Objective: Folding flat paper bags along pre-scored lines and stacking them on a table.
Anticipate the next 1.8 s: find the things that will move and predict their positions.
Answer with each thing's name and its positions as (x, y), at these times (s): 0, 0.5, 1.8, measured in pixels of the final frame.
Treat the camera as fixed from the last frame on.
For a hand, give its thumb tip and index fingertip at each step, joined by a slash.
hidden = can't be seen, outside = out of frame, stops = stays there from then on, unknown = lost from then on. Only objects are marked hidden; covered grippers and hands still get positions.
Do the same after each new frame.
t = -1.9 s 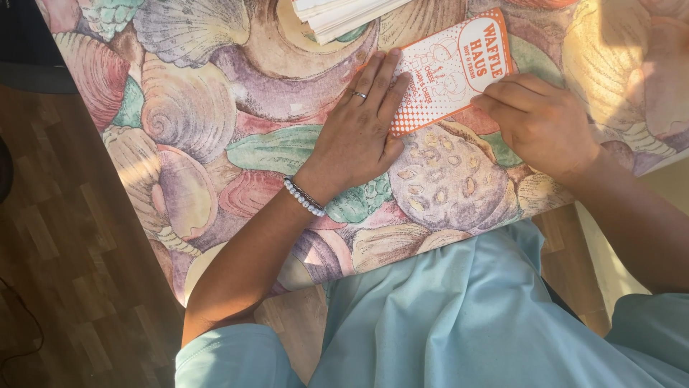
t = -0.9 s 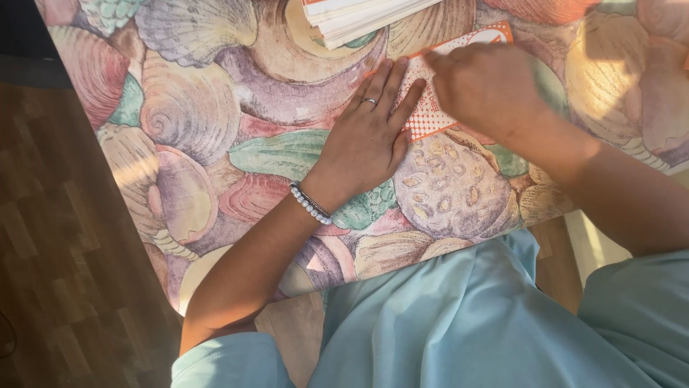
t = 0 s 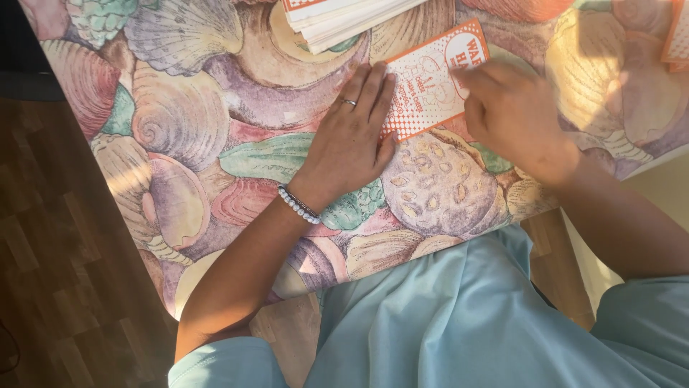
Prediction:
left hand: (399, 130)/(393, 75) (402, 114)/(393, 76) (352, 22)/outside
right hand: (473, 89)/(450, 74) (494, 43)/(458, 28) outside

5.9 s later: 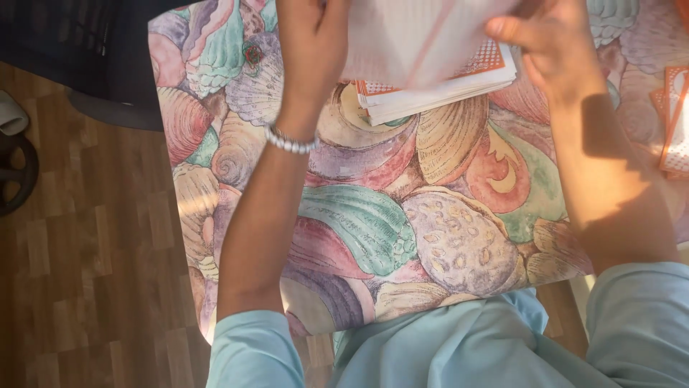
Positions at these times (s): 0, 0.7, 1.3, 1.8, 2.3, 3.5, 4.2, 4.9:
unfolded white Waffle Haus paper bag sheet: (428, 38) (440, 95) (436, 103) (438, 101) (427, 112) (442, 200) (441, 159) (433, 128)
left hand: outside/(349, 10) (359, 123)/(364, 124) (357, 126)/(362, 136) (359, 126)/(363, 136) (359, 128)/(361, 129) (373, 155)/(378, 150) (383, 151)/(387, 147) (387, 150)/(373, 137)

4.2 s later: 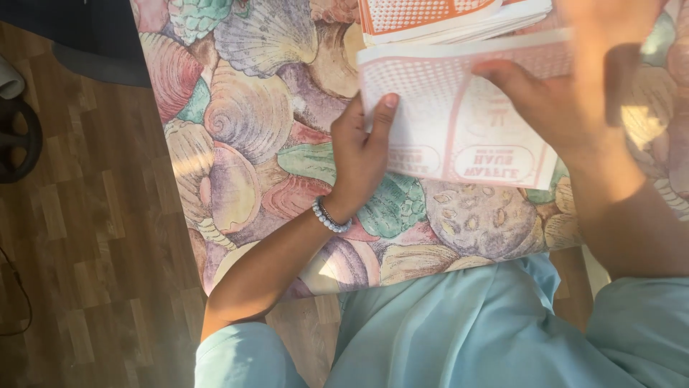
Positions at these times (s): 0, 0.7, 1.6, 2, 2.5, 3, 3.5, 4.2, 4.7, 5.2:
unfolded white Waffle Haus paper bag sheet: (461, 110) (452, 73) (453, 73) (457, 80) (456, 76) (447, 73) (465, 183) (444, 162) (440, 155) (460, 114)
left hand: (393, 101)/(398, 97) (398, 100)/(382, 84) (361, 94)/(364, 99) (366, 95)/(368, 95) (382, 93)/(368, 76) (375, 96)/(369, 82) (384, 158)/(365, 134) (374, 104)/(380, 100) (380, 100)/(375, 77) (365, 114)/(370, 117)
right hand: (467, 54)/outside (492, 78)/(526, 41) (499, 80)/(515, 87) (496, 82)/(516, 70) (499, 81)/(515, 84) (439, 95)/(499, 6) (450, 86)/(451, 88) (423, 104)/(418, 103) (425, 97)/(425, 97) (487, 108)/(607, 6)

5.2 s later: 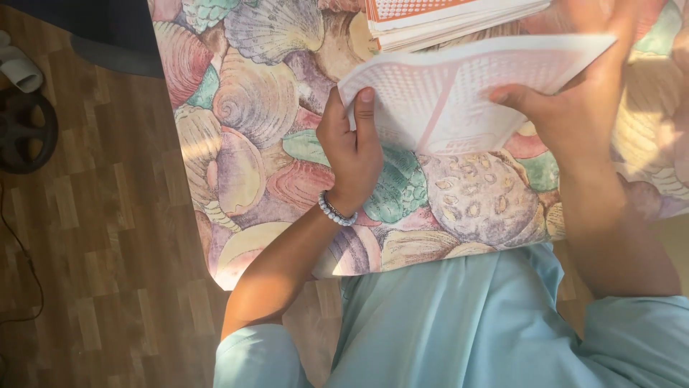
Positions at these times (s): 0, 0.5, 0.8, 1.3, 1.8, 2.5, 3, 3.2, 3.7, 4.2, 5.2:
unfolded white Waffle Haus paper bag sheet: (458, 95) (468, 95) (464, 94) (473, 93) (459, 104) (459, 151) (445, 145) (447, 143) (446, 142) (444, 142) (440, 149)
left hand: (363, 93)/(369, 98) (368, 112)/(369, 106) (367, 109)/(371, 115) (379, 108)/(379, 105) (381, 105)/(382, 103) (388, 147)/(382, 137) (375, 95)/(382, 86) (374, 94)/(381, 91) (373, 93)/(379, 93) (373, 94)/(379, 94) (378, 105)/(374, 105)
right hand: (485, 91)/outside (506, 88)/(535, 67) (499, 93)/(536, 54) (505, 93)/(543, 48) (501, 70)/(548, 9) (434, 81)/(434, 83) (418, 85)/(414, 87) (426, 78)/(414, 89) (417, 83)/(418, 81) (415, 86)/(415, 81) (433, 106)/(422, 104)

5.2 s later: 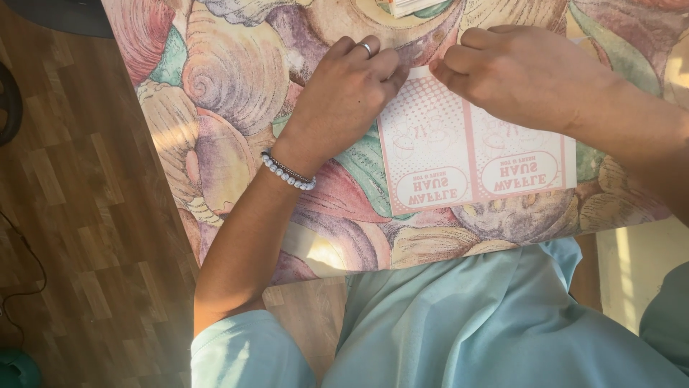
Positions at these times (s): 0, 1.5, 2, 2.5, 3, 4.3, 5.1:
left hand: (399, 76)/(392, 76) (414, 76)/(423, 69) (421, 111)/(425, 68) (420, 107)/(442, 57) (417, 97)/(462, 52) (450, 96)/(480, 53) (446, 88)/(494, 50)
right hand: (466, 74)/(451, 72) (464, 67)/(441, 71) (545, 57)/(514, 54) (540, 63)/(501, 57) (542, 61)/(504, 55) (570, 73)/(538, 57) (581, 31)/(592, 51)

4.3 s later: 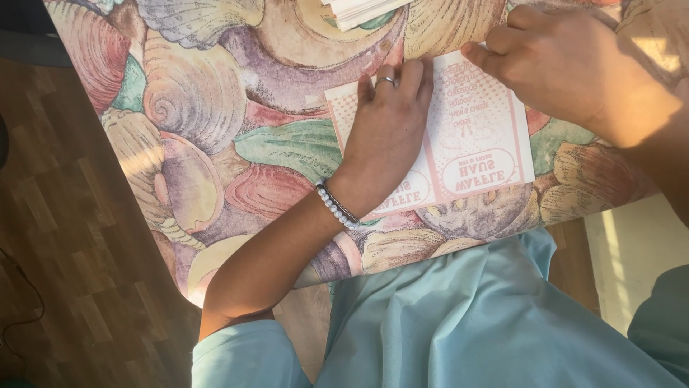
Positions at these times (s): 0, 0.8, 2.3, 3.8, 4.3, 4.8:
unfolded white Waffle Haus paper bag sheet: (433, 137) (430, 132) (429, 127) (503, 60) (470, 91) (494, 120)
left hand: (402, 101)/(423, 58) (399, 93)/(437, 55) (348, 119)/(342, 76) (448, 72)/(442, 73) (440, 71)/(429, 89) (440, 137)/(432, 134)
right hand: (518, 69)/(485, 57) (521, 30)/(532, 49) (455, 69)/(446, 82) outside outside outside

